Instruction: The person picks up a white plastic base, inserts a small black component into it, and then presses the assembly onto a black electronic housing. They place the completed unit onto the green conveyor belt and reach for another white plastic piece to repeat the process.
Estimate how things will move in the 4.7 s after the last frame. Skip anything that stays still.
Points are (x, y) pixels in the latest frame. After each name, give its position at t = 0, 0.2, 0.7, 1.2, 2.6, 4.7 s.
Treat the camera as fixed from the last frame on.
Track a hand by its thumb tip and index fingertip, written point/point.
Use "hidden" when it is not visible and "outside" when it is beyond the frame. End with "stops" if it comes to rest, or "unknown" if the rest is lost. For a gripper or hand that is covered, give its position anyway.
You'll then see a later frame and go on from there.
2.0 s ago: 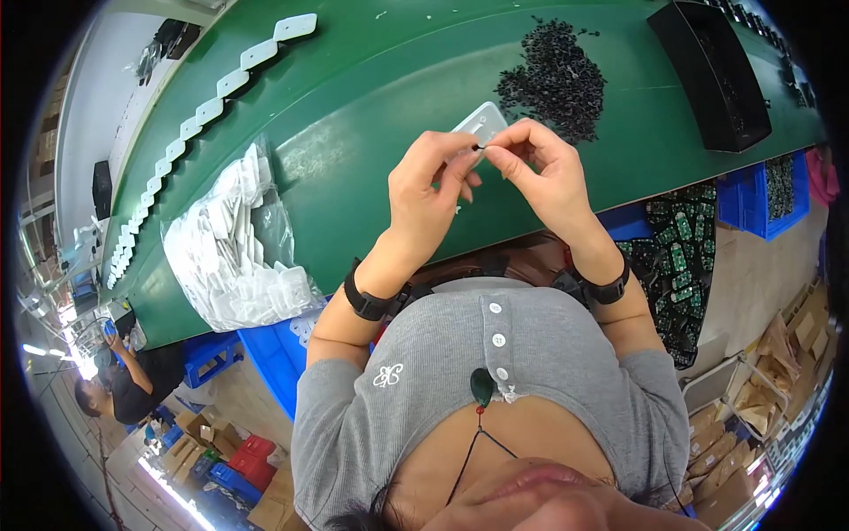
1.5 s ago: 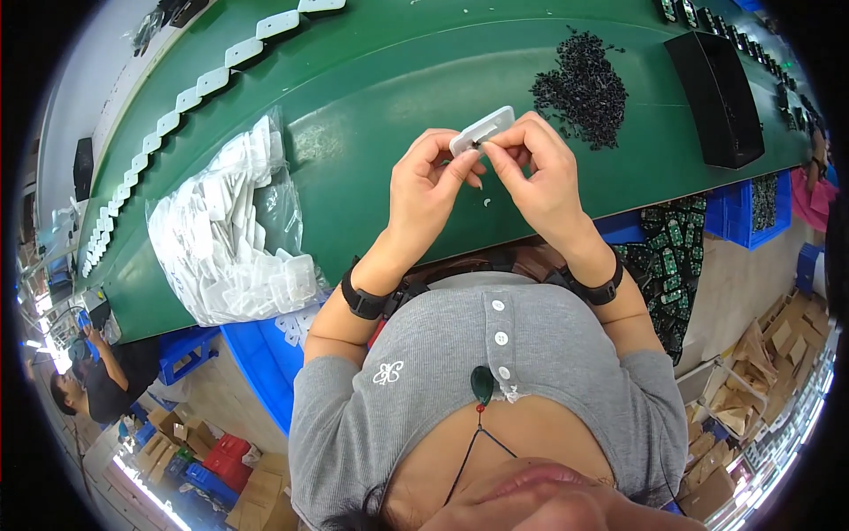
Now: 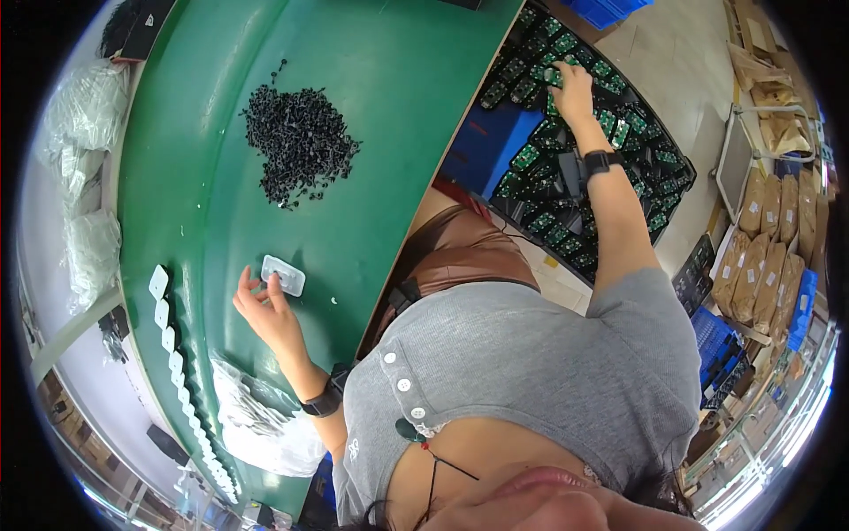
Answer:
white plastic base: (283, 275) (284, 275) (282, 262) (293, 279) (258, 255) hidden
black electronic housing: (558, 76) (553, 72) (365, 216) (321, 250) (245, 272) hidden
small black component: hidden (283, 274) (284, 250) (299, 267) hidden hidden
left hand: (265, 274)/(250, 266) (305, 271)/(258, 269) (304, 263)/(265, 252) (296, 286)/(268, 269) (267, 288)/(265, 276) (302, 305)/(292, 294)
right hand: (547, 86)/(553, 60) (533, 77)/(553, 52) (360, 203)/(363, 191) (345, 247)/(309, 237) (259, 282)/(234, 249) (297, 215)/(289, 211)

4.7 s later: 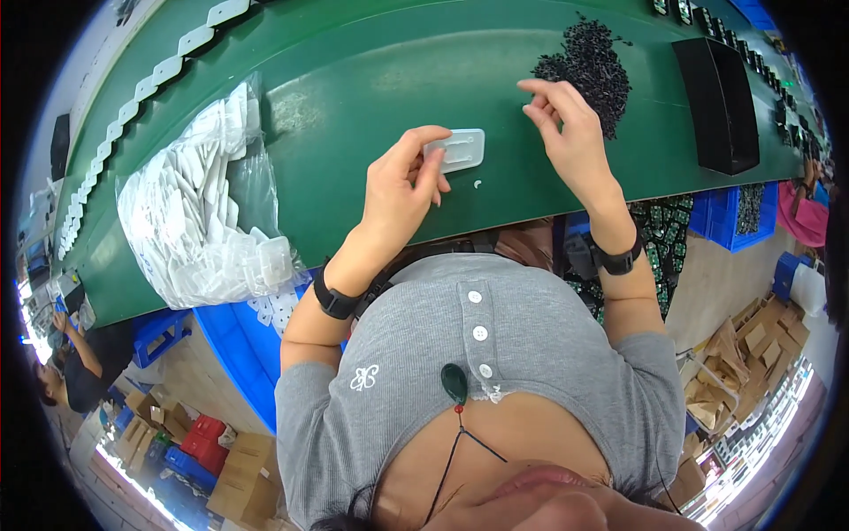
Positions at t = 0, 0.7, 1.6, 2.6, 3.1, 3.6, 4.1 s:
white plastic base: (455, 150) (453, 140) (457, 137) (460, 146) (409, 140) (418, 129) hidden
black electronic housing: hidden hidden hidden hidden (676, 8) (494, 151) (415, 141)
small black component: hidden (458, 144) hidden (449, 142) (436, 134) (425, 126) hidden
left hand: (439, 152)/(447, 134) (452, 151)/(454, 139) (447, 150)/(443, 149) (424, 133)/(429, 120) (411, 128)/(385, 105) (398, 151)/(399, 108) (375, 158)/(395, 122)
right hand: (532, 105)/(532, 94) (467, 146)/(471, 142) (454, 152)/(468, 148) (468, 148)/(478, 121) outside (505, 170)/(500, 135) (438, 150)/(416, 122)

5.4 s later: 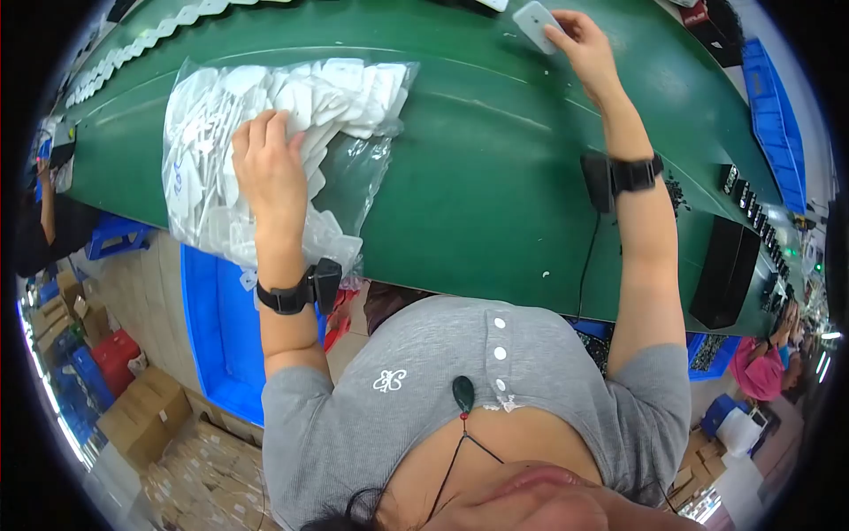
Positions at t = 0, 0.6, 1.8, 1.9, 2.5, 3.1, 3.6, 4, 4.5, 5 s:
white plastic base: (537, 27) hidden hidden hidden hidden hidden outside stops
white plastic base: hidden (260, 109) (556, 231) (553, 228) (555, 221) (550, 241) (494, 190) (490, 180) (505, 175) (517, 179)
small black component: hidden hidden (558, 237) (556, 236) (548, 225) (516, 199) (492, 181) (494, 170) (509, 170) (521, 177)
left hand: (296, 136)/(284, 112) (246, 130)/(248, 124) (546, 236)/(557, 228) (542, 232)/(554, 227) (540, 231)/(540, 226) (537, 239)/(535, 239) (489, 166)/(490, 162) (500, 173)/(490, 145) (507, 192)/(515, 152) (507, 195)/(525, 160)
right hand: (549, 29)/(548, 18) (599, 35)/(603, 31) (565, 239)/(566, 235) (561, 239)/(562, 236) (557, 232)/(559, 234) (549, 246)/(566, 242) (647, 299)/(650, 298) (611, 286)/(618, 300) (605, 298)/(605, 302) (611, 310)/(614, 311)

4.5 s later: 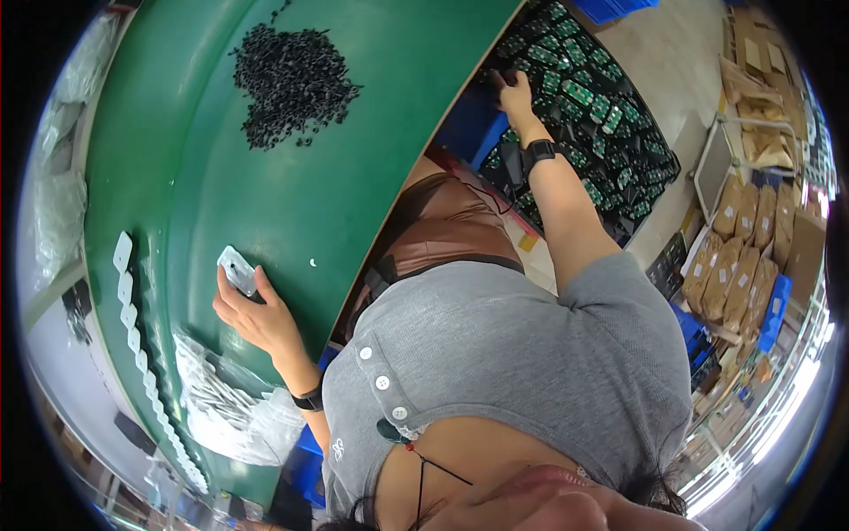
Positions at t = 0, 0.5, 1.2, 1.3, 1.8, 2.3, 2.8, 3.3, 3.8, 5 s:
white plastic base: (239, 271) (239, 263) (282, 258) (278, 263) (253, 297) (227, 338) (126, 281) (123, 243) hidden hidden
black electronic housing: (500, 80) (492, 90) (340, 206) (325, 213) (285, 253) (252, 244) (147, 195) hidden hidden hidden
small black component: (235, 267) (238, 259) (288, 247) (287, 249) hidden hidden hidden hidden hidden hidden
left hand: (258, 263)/(219, 263) (257, 268)/(220, 264) (295, 266)/(257, 247) (289, 269)/(253, 249) (284, 287)/(268, 258) (277, 259)/(253, 248) (230, 391)/(216, 393) (230, 383)/(214, 387) (220, 379)/(213, 385) (273, 290)/(261, 273)
right hand: (495, 70)/(507, 68) (498, 79)/(510, 68) (368, 206)/(326, 192) (353, 211)/(308, 202) (308, 248)/(270, 248) (264, 257)/(227, 217) (148, 185)/(142, 171) (131, 194)/(133, 180) (132, 144)/(135, 129) (327, 118)/(324, 115)

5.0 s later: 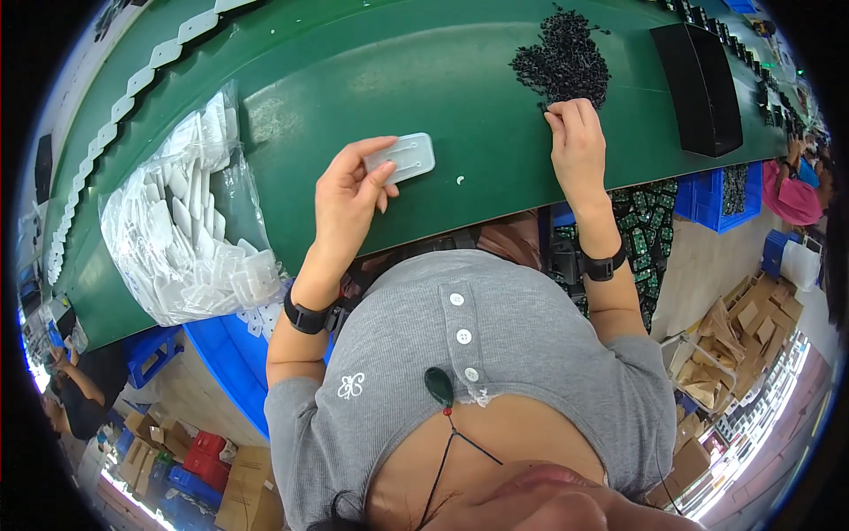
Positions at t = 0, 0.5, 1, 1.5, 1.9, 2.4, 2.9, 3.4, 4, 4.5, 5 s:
white plastic base: (401, 158) (434, 151) (425, 151) (422, 148) (423, 136) (421, 146) (435, 138) (376, 129) (400, 130) hidden hidden
black electronic housing: hidden hidden hidden hidden hidden hidden hidden hidden (476, 133) (394, 134) (409, 117)
small black component: (544, 109) (465, 120) (448, 129) (430, 139) (419, 143) (423, 151) (424, 137) (373, 119) (405, 128) hidden hidden
left hand: (389, 162)/(393, 138) (429, 147)/(434, 134) (427, 147)/(429, 138) (418, 147)/(420, 130) (415, 150)/(416, 142) (415, 152)/(414, 155) (398, 138)/(407, 131) (364, 105)/(357, 94) (380, 150)/(392, 113) (353, 159)/(374, 123) (395, 147)/(380, 108)
right hand: (553, 111)/(556, 108) (467, 127)/(467, 101) (433, 138)/(448, 143) (442, 145)/(448, 137) (436, 154)/(444, 149) (441, 154)/(455, 134) (431, 149)/(448, 136) outside (493, 151)/(486, 117) (417, 142)/(395, 114) (423, 121)/(410, 83)

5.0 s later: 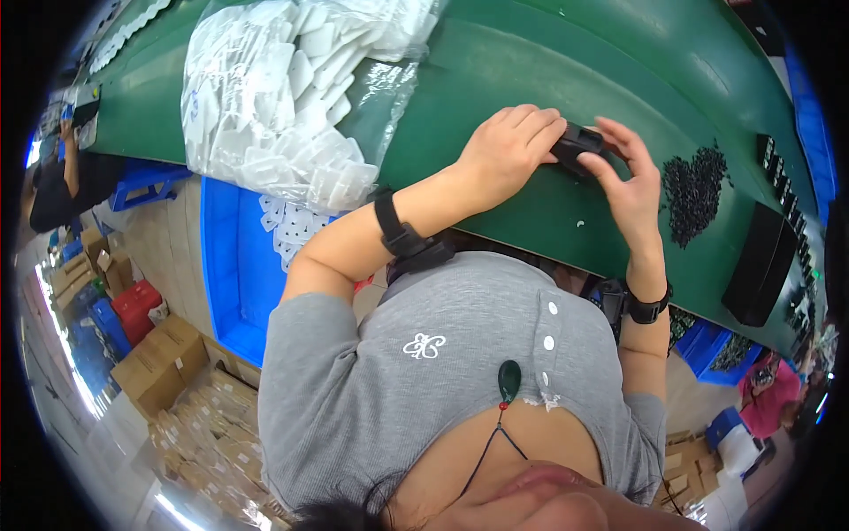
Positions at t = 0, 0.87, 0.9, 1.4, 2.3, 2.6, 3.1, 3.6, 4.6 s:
white plastic base: hidden hidden hidden hidden (574, 179) (601, 196) (592, 182) (595, 172) (551, 129)
small black component: hidden hidden hidden hidden (653, 202) (607, 198) (601, 182) (584, 159) (553, 121)
left hand: (547, 159)/(562, 122) (302, 69)/(301, 39) (301, 71)/(301, 41) (299, 56)/(293, 46) (565, 174)/(582, 165) (595, 197)/(605, 190) (584, 180)/(597, 174) (583, 176)/(583, 177) (559, 98)/(559, 101)
right hand: (585, 157)/(595, 121) outside outside outside (658, 206)/(661, 210) (617, 203)/(627, 206) (605, 192)/(612, 190) (589, 186)/(596, 189) (683, 310)/(679, 317)

